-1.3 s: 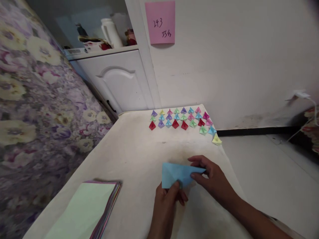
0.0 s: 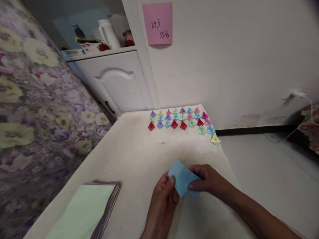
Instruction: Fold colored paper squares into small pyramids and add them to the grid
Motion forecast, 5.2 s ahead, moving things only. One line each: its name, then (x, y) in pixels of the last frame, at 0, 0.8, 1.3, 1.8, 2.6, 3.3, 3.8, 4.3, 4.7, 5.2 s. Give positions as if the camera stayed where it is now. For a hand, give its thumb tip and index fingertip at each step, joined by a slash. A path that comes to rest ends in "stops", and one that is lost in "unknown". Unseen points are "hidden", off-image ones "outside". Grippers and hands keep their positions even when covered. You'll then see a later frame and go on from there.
light blue folded paper: (182, 177) (186, 181) (187, 185) (186, 188) (174, 186) (161, 182) (159, 186) (160, 184) (162, 188) (167, 184)
left hand: (174, 175)/(176, 174) (184, 180)/(185, 185) (181, 179)/(182, 189) (169, 176)/(174, 181) (185, 185)/(191, 192) (172, 180)/(179, 185) (174, 180)/(177, 193) (174, 181)/(176, 192) (174, 181)/(179, 190) (173, 182)/(179, 177)
right hand: (191, 189)/(188, 183) (194, 190)/(187, 176) (192, 186)/(193, 188) (193, 190)/(194, 190) (190, 184)/(179, 182) (180, 176)/(175, 179) (178, 177)/(167, 178) (177, 179)/(170, 183) (176, 179)/(171, 186) (179, 183)/(173, 191)

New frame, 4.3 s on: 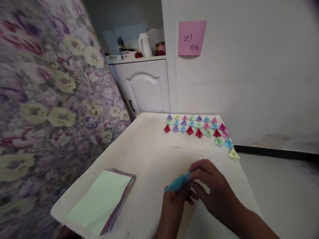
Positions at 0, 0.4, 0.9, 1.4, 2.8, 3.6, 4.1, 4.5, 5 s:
light blue folded paper: (178, 183) (180, 188) (184, 185) (186, 182) (187, 178) (185, 172) (189, 178) (190, 175) (190, 178)
left hand: (191, 184)/(193, 195) (191, 184)/(197, 194) (189, 185)/(196, 181) (192, 188)/(196, 185) (194, 200)/(195, 185) (185, 179)/(188, 177) (183, 177)/(183, 190) (196, 187)/(195, 194) (192, 185)/(193, 184)
right hand: (196, 182)/(190, 184) (195, 182)/(190, 187) (197, 187)/(191, 194) (194, 194)/(186, 199) (200, 193)/(196, 202) (197, 181)/(192, 153) (190, 178)/(192, 174) (193, 177)/(193, 172) (195, 178)/(190, 168)

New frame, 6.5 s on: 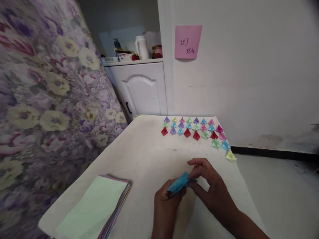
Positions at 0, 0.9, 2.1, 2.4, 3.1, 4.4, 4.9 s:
light blue folded paper: (179, 183) (180, 180) (182, 181) (184, 181) (183, 180) (188, 183) (192, 188)
left hand: (185, 188)/(186, 187) (184, 185)/(185, 181) (181, 181)/(186, 184) (174, 177)/(184, 178) (182, 181)/(184, 179) (189, 186)/(190, 183) (193, 190)/(194, 189)
right hand: (193, 183)/(190, 182) (194, 183)/(189, 185) (193, 187)/(182, 186) (195, 189)/(183, 187) (192, 179)/(193, 182) (190, 193)/(188, 181) (191, 181)/(192, 186)

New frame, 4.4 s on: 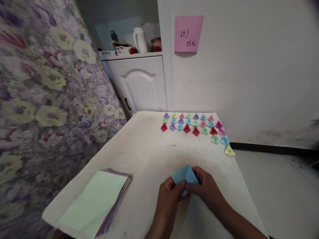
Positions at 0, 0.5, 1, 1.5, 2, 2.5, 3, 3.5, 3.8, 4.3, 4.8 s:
light blue folded paper: (185, 178) (189, 182) (191, 185) (193, 187) (188, 184) (179, 178) (184, 183) stops
left hand: (186, 180)/(187, 178) (190, 184)/(191, 183) (192, 185)/(193, 179) (193, 188)/(187, 178) (188, 184)/(183, 187) (181, 178)/(179, 180) (186, 181)/(186, 185) (180, 176)/(182, 185) (193, 188)/(196, 192) (187, 184)/(193, 180) (186, 185)/(191, 179)
right hand: (187, 188)/(186, 176) (188, 176)/(189, 180) (189, 177)/(191, 181) (190, 182)/(190, 183) (189, 174)/(191, 184) (188, 179)/(191, 189) (188, 181)/(190, 184) (190, 182)/(193, 185) (193, 184)/(196, 186) (197, 183)/(194, 183) (196, 182)/(195, 183)

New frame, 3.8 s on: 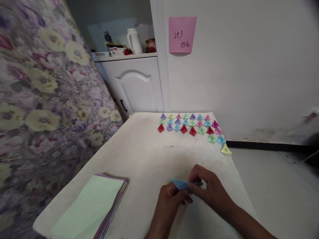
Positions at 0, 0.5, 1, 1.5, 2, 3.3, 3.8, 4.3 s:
light blue folded paper: (181, 184) (179, 186) (181, 186) (181, 183) (181, 183) (187, 178) stops
left hand: (190, 190)/(193, 193) (184, 186)/(190, 182) (183, 187)/(187, 180) (182, 184)/(186, 178) (183, 184)/(187, 178) (188, 186)/(189, 170) (183, 180)/(187, 177) (187, 184)/(187, 185)
right hand: (190, 185)/(193, 188) (194, 184)/(190, 184) (192, 184)/(192, 185) (193, 183)/(192, 184) (194, 181)/(192, 182) (193, 190)/(191, 191) (193, 187)/(195, 191) (191, 183)/(189, 169)

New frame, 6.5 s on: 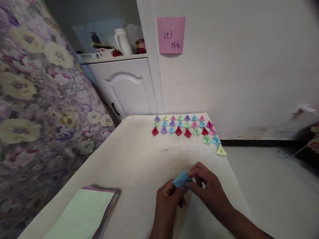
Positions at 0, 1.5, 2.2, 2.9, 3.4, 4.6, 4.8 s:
light blue folded paper: (181, 179) (181, 181) (181, 181) (189, 189) (189, 190) (184, 186) (184, 186)
left hand: (186, 185)/(187, 190) (171, 178)/(184, 191) (184, 185)/(185, 191) (190, 191)/(190, 195) (190, 191)/(188, 186) (181, 181)/(182, 184) (181, 182)/(184, 184)
right hand: (188, 182)/(187, 182) (192, 187)/(181, 185) (190, 180)/(188, 171) (188, 181)/(187, 181) (185, 182)/(191, 185) (185, 184)/(189, 187) (185, 183)/(189, 186)

